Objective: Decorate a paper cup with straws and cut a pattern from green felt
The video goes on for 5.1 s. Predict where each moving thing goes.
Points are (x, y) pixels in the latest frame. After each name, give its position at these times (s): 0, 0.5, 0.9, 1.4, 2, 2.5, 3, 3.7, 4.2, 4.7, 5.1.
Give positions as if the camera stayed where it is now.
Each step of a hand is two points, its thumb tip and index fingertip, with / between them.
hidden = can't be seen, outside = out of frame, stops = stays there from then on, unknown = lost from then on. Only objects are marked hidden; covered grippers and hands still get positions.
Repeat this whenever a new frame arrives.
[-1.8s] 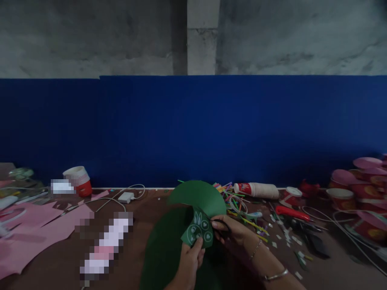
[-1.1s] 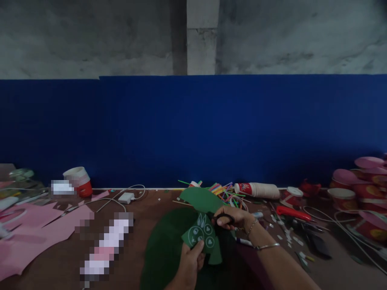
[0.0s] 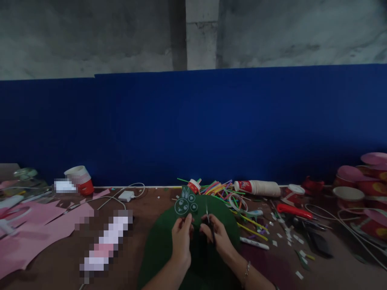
black-handled scissors: (209, 224) (205, 229) (207, 229) (203, 233) (204, 231) (205, 228) (208, 226) (212, 223) stops
small green felt piece with white drawings: (187, 205) (190, 205) (191, 205) (190, 202) (192, 203) (194, 203) (196, 203) (198, 205) stops
right hand: (200, 226)/(202, 223) (197, 233)/(199, 232) (198, 230)/(201, 231) (194, 238)/(196, 234) (195, 234)/(199, 236) (196, 232)/(200, 233) (198, 229)/(203, 229) (204, 225)/(206, 225) stops

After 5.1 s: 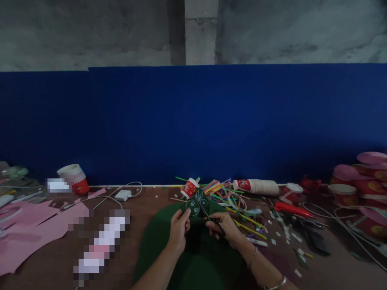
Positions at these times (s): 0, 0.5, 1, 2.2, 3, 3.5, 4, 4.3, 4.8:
black-handled scissors: (213, 222) (211, 222) (213, 217) (207, 227) stops
small green felt piece with white drawings: (198, 205) (196, 208) (196, 214) stops
left hand: (191, 210)/(185, 219) (191, 210)/(186, 218) (190, 211)/(188, 215) (195, 214)/(194, 213) (195, 214)/(195, 213) (195, 213)/(195, 213) (195, 213)/(194, 212) (195, 211)/(195, 215) (195, 211)/(193, 219)
right hand: (205, 223)/(204, 223) (203, 225)/(202, 224) (203, 219)/(204, 215) (197, 227)/(200, 229) stops

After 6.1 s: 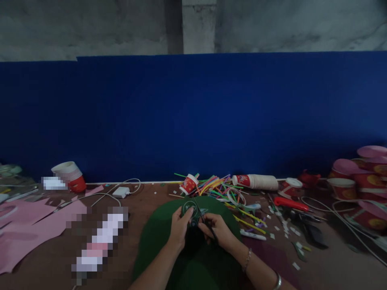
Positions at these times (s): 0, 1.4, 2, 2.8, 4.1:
left hand: (193, 208)/(192, 210) (195, 209)/(192, 214) (193, 208)/(190, 216) (194, 207)/(192, 214) (195, 208)/(190, 219)

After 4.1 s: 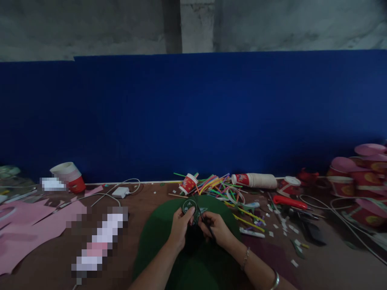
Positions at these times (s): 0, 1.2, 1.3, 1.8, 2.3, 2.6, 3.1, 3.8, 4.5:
left hand: (194, 207)/(190, 218) (195, 209)/(191, 216) (195, 208)/(191, 216) (196, 209)/(195, 213) (195, 209)/(193, 213) (194, 207)/(193, 212) (195, 209)/(192, 213) (196, 209)/(194, 210) (194, 206)/(191, 211)

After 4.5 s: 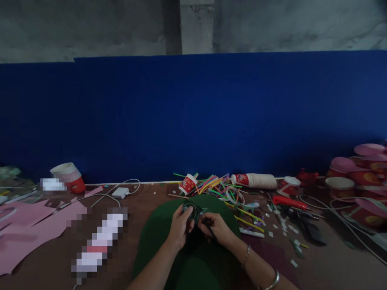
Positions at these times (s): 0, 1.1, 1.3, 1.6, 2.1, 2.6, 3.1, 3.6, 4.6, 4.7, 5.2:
right hand: (196, 226)/(200, 228) (198, 226)/(200, 213) (198, 226)/(201, 214) (198, 226)/(201, 214) stops

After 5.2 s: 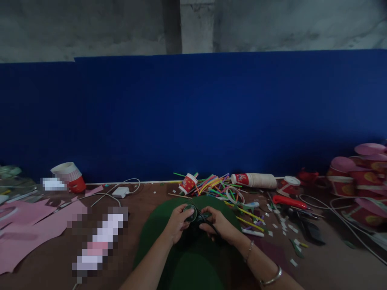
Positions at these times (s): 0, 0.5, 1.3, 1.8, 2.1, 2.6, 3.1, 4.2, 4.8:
black-handled scissors: (206, 222) (206, 222) (208, 216) (205, 221) (205, 221) (206, 222) (207, 222) (203, 209) (210, 182)
small green felt piece with white drawings: (198, 215) (199, 215) (197, 211) (195, 212) (195, 212) (196, 212) (196, 212) (199, 209) (208, 200)
left hand: (195, 209)/(192, 210) (195, 211)/(191, 213) (194, 208)/(194, 210) (194, 209)/(191, 213) (194, 210)/(191, 213) (194, 210)/(191, 213) (194, 210)/(191, 213) (192, 212)/(191, 214) (190, 218)/(193, 216)
right hand: (199, 227)/(201, 216) (200, 228)/(202, 218) (202, 219)/(202, 215) (200, 229)/(200, 227) (200, 228)/(201, 228) (200, 227)/(201, 229) (200, 227)/(203, 230) (209, 218)/(202, 209) (217, 189)/(207, 183)

